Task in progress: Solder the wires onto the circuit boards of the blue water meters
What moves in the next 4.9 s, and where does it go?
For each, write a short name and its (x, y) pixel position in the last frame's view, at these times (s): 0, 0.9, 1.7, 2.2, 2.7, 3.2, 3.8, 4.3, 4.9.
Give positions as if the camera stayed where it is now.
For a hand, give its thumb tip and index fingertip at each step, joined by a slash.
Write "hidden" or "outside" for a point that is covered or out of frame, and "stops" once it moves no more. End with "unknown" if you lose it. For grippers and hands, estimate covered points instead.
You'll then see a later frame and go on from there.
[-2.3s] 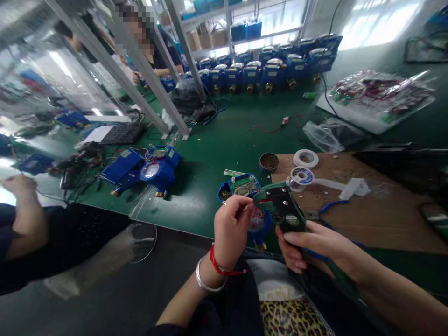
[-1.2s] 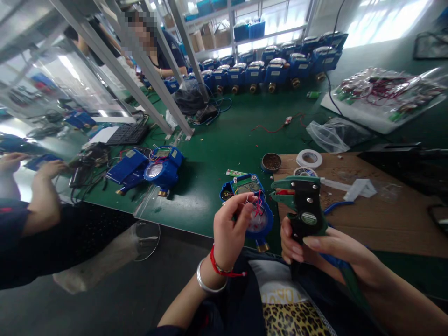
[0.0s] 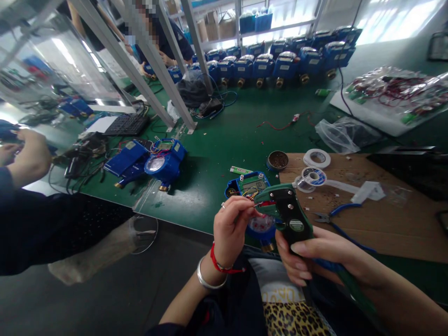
green and black wire stripper: (297, 229) (296, 227) (297, 228) (296, 229) (294, 232) (327, 236) (382, 206) (387, 201) (376, 203)
left hand: (251, 208)/(257, 209) (253, 209)/(257, 211) (253, 211)/(257, 212) (251, 213)/(258, 212) (251, 212)/(256, 211) (246, 203)/(251, 208) (247, 205)/(250, 204) (246, 211)/(250, 205) (213, 228)/(213, 213)
right hand: (292, 248)/(286, 253) (291, 250)/(291, 253) (299, 250)/(298, 255) (297, 250)/(297, 255) (290, 257)/(292, 259) (315, 252)/(300, 248) (367, 211)/(380, 207) (369, 200)/(378, 188) (313, 140)/(317, 137)

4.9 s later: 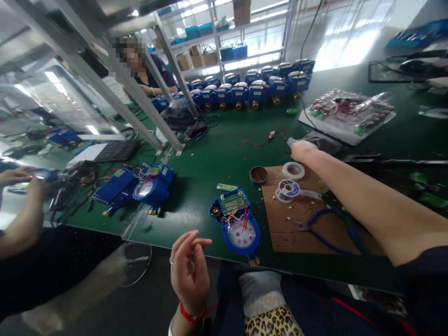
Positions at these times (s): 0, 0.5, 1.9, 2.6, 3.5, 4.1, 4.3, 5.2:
thin coloured meter wires: (237, 217) (237, 217) (227, 220) (225, 221) (225, 223) (228, 222) stops
left hand: (198, 249)/(197, 235) (197, 248)/(198, 235) (209, 233)/(208, 234) (212, 226)/(212, 225) (221, 233)/(218, 232) (224, 235)/(225, 233) stops
right hand: (287, 154)/(291, 151) (274, 167)/(277, 167) (225, 236)/(221, 234) (228, 237)/(226, 244) (229, 235)/(222, 233) (230, 233)/(223, 232) (229, 235)/(223, 234) (232, 233)/(229, 233)

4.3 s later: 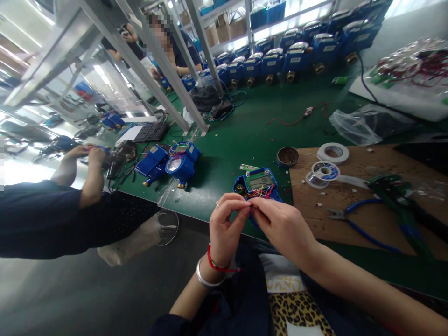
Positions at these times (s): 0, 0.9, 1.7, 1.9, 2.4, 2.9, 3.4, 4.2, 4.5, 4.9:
thin coloured meter wires: (255, 197) (253, 198) (253, 199) (254, 198) (255, 197) (257, 199) (259, 200) (261, 198) (263, 195) (264, 195)
left hand: (248, 208)/(250, 208) (247, 208)/(246, 207) (250, 208)/(249, 208) (247, 207)/(248, 209) (250, 204)/(253, 204) (252, 210)/(256, 202) (259, 208)/(259, 206) (255, 208)/(260, 208) (252, 208)/(258, 208) (251, 198)/(259, 197)
right hand: (254, 209)/(247, 208) (256, 207)/(253, 207) (256, 208)/(252, 208) (256, 207)/(251, 207) (257, 206)/(256, 206) (260, 205)/(260, 208) (265, 203)/(263, 208) (271, 202)/(270, 197) (280, 207)/(271, 201) (274, 208)/(270, 208)

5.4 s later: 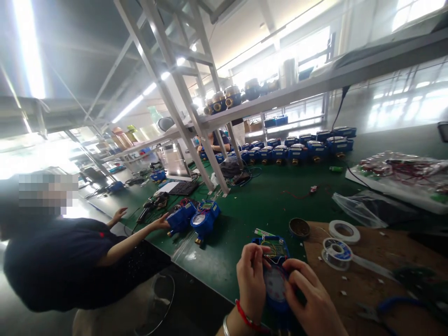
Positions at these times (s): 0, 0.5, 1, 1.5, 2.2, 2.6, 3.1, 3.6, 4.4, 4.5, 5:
thin coloured meter wires: (273, 261) (265, 261) (260, 253) (259, 252) (265, 256) stops
open blue water meter: (275, 271) (267, 270) (265, 270) (265, 269) stops
left hand: (258, 249)/(264, 254) (254, 246)/(254, 250) (254, 247)/(255, 251) (256, 249)/(258, 249) (258, 258)/(260, 259) (261, 259)/(260, 257) (259, 259)/(260, 262) stops
right hand: (288, 282)/(289, 292) (276, 271)/(271, 267) (267, 262)/(265, 263) (270, 261)/(258, 251) (271, 256)/(269, 256) (270, 258)/(269, 259) (271, 259)/(269, 259) (290, 239)/(287, 225) (300, 237)/(295, 209) stops

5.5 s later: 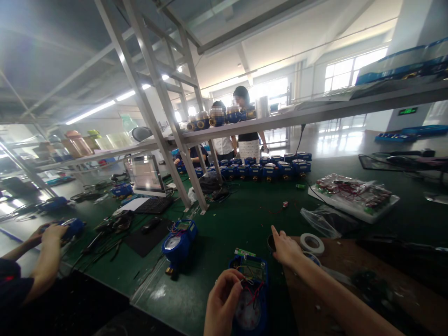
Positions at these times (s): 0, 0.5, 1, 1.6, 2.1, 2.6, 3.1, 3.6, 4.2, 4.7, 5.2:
round tin of brown flux: (274, 243) (280, 245) (269, 274) (262, 282) (259, 286) (277, 244) (276, 241) (277, 243) (273, 245) stops
thin coloured meter wires: (249, 282) (249, 284) (248, 285) (248, 288) (249, 291) (247, 286) (247, 287) (249, 285) stops
left hand: (241, 282)/(240, 289) (242, 284)/(243, 287) (243, 283)/(245, 288) (248, 286)/(249, 293) (249, 287)/(248, 294) (242, 288)/(243, 292) (240, 280)/(243, 286) (245, 278)/(246, 284) stops
right hand: (279, 255)/(273, 227) (275, 259)/(276, 223) (272, 296)/(263, 257) (270, 300)/(254, 266) (268, 302)/(248, 269) (277, 266)/(275, 229) (274, 251)/(278, 232) (279, 254)/(285, 240) (401, 247)/(402, 250) unknown

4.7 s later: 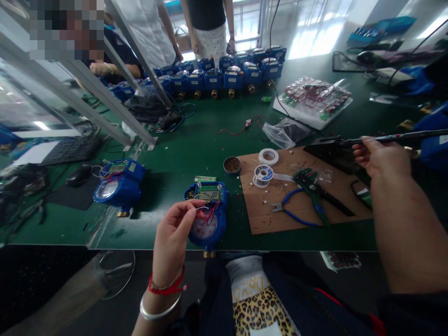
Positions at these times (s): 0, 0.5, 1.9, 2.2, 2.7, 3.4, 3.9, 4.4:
black soldering iron: hidden hidden (287, 161) (286, 160) (294, 160) (273, 181) (263, 192) (258, 196)

